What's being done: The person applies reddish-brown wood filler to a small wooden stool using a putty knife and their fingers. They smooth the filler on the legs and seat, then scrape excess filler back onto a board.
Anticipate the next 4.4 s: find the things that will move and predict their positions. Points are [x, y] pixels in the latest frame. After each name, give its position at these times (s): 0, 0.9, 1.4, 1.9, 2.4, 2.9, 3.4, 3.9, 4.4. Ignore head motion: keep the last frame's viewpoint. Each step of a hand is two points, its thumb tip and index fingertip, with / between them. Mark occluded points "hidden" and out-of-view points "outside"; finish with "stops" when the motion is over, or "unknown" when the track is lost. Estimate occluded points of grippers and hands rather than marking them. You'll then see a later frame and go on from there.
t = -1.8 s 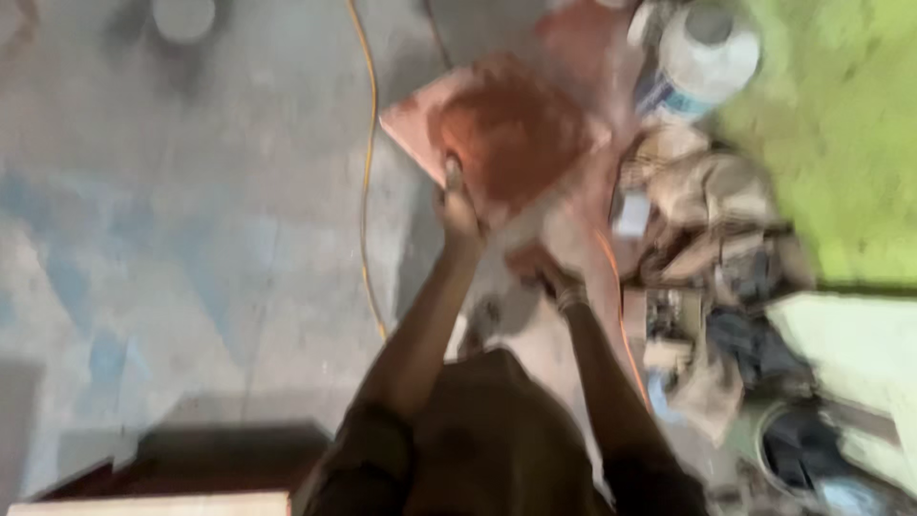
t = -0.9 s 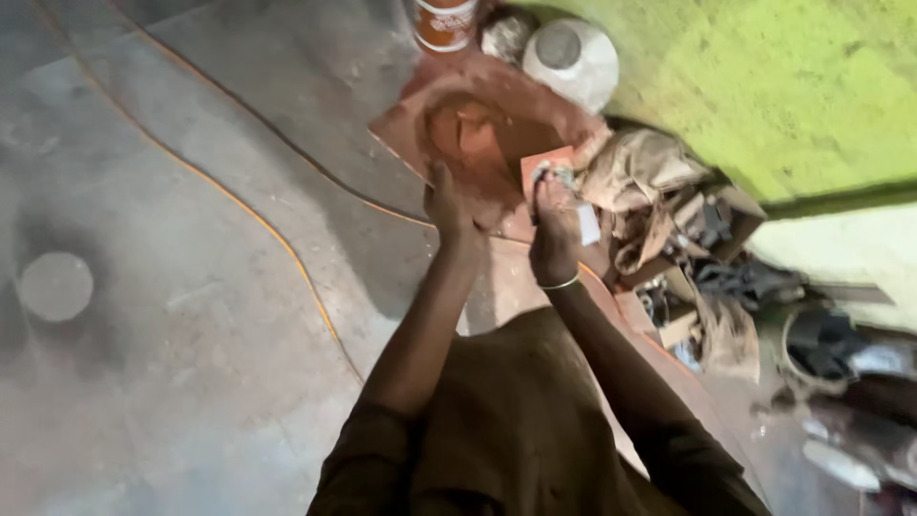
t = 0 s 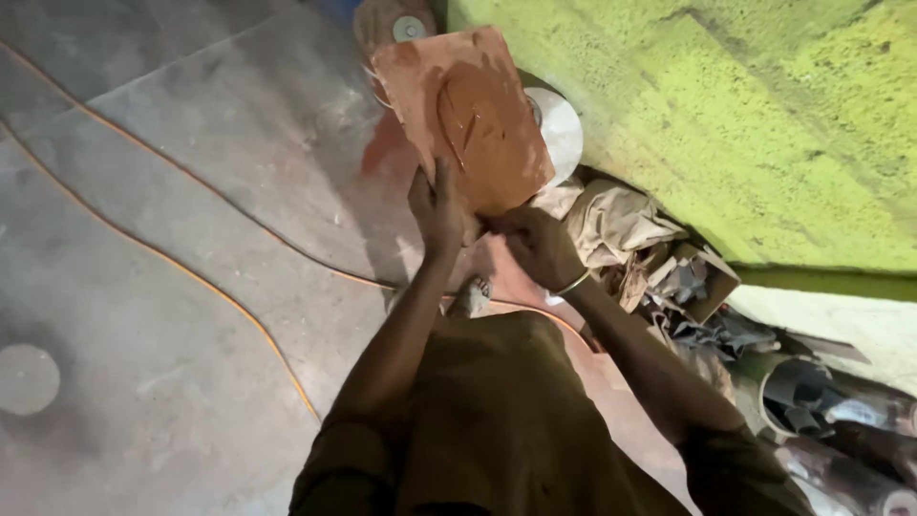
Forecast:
square board with reddish-brown filler: [466, 126] [565, 92] [521, 127] [528, 123] [529, 125] [529, 125] [529, 125] hidden hidden
flat putty knife blade: [497, 222] [552, 109] [545, 185] [532, 179] [525, 176] [525, 176] [525, 176] hidden hidden
left hand: [442, 158]/[448, 163] [530, 83]/[521, 102] [497, 119]/[490, 134] [491, 114]/[484, 112] [498, 192]/[496, 199] [603, 331]/[601, 347] outside outside outside
right hand: [514, 221]/[499, 210] [554, 106]/[558, 94] [560, 173]/[556, 171] [533, 181]/[536, 178] [560, 214]/[554, 210] [621, 378]/[601, 384] outside outside outside

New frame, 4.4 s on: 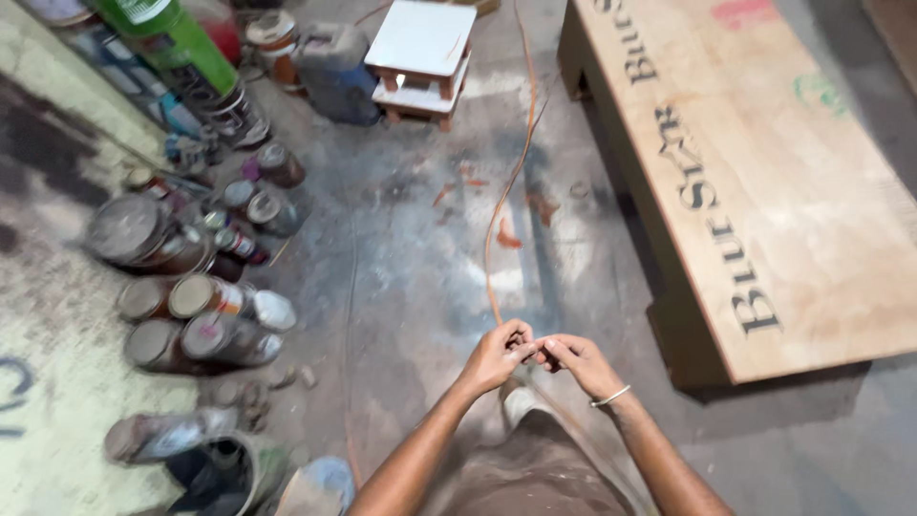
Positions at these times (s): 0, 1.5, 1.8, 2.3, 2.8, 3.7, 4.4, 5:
left hand: [533, 342]/[528, 342] outside outside outside outside outside outside outside
right hand: [550, 341]/[535, 348] outside outside outside outside outside outside outside

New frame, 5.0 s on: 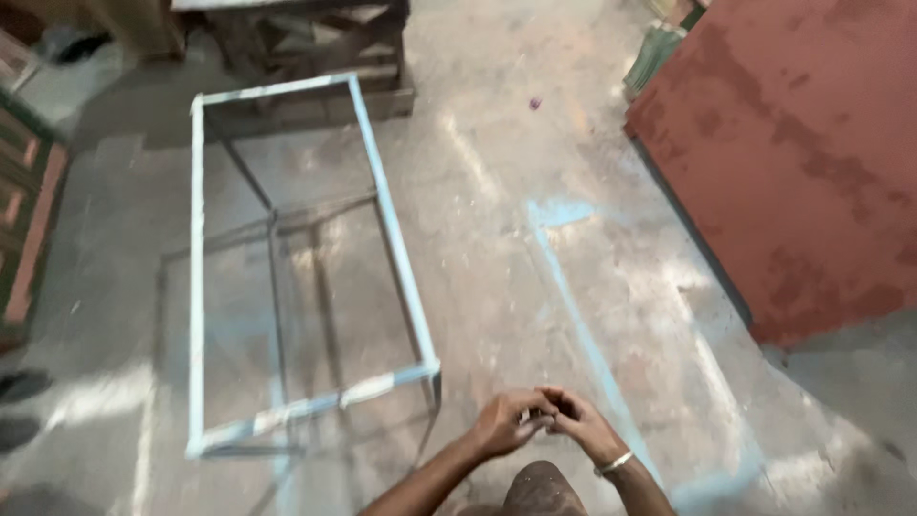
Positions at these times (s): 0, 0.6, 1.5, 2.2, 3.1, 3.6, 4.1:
left hand: [547, 418]/[547, 411] [579, 168]/[572, 171] [599, 33]/[592, 48] [626, 59]/[623, 63] [700, 148]/[699, 153] [814, 172]/[809, 179] [850, 181]/[847, 185]
right hand: [549, 411]/[538, 389] [591, 170]/[580, 178] [623, 65]/[625, 77] [638, 61]/[625, 65] [724, 146]/[709, 152] [834, 178]/[812, 179] [843, 189]/[833, 195]

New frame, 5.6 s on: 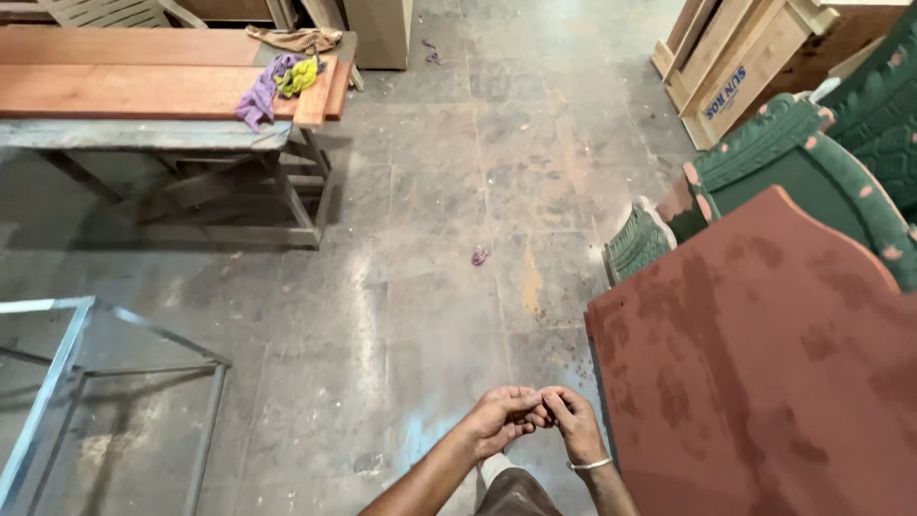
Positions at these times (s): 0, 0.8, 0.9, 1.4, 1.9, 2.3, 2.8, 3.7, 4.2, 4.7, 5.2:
left hand: [534, 398]/[539, 408] [576, 181]/[576, 187] [578, 164]/[579, 170] [571, 149]/[574, 154] [594, 175]/[595, 181] [581, 223]/[578, 227] [573, 341]/[573, 344] outside outside outside outside
right hand: [549, 395]/[539, 403] [583, 196]/[577, 204] [587, 180]/[579, 186] [585, 167]/[577, 172] [601, 190]/[593, 195] [587, 230]/[579, 236] [597, 346]/[585, 346] outside outside outside outside

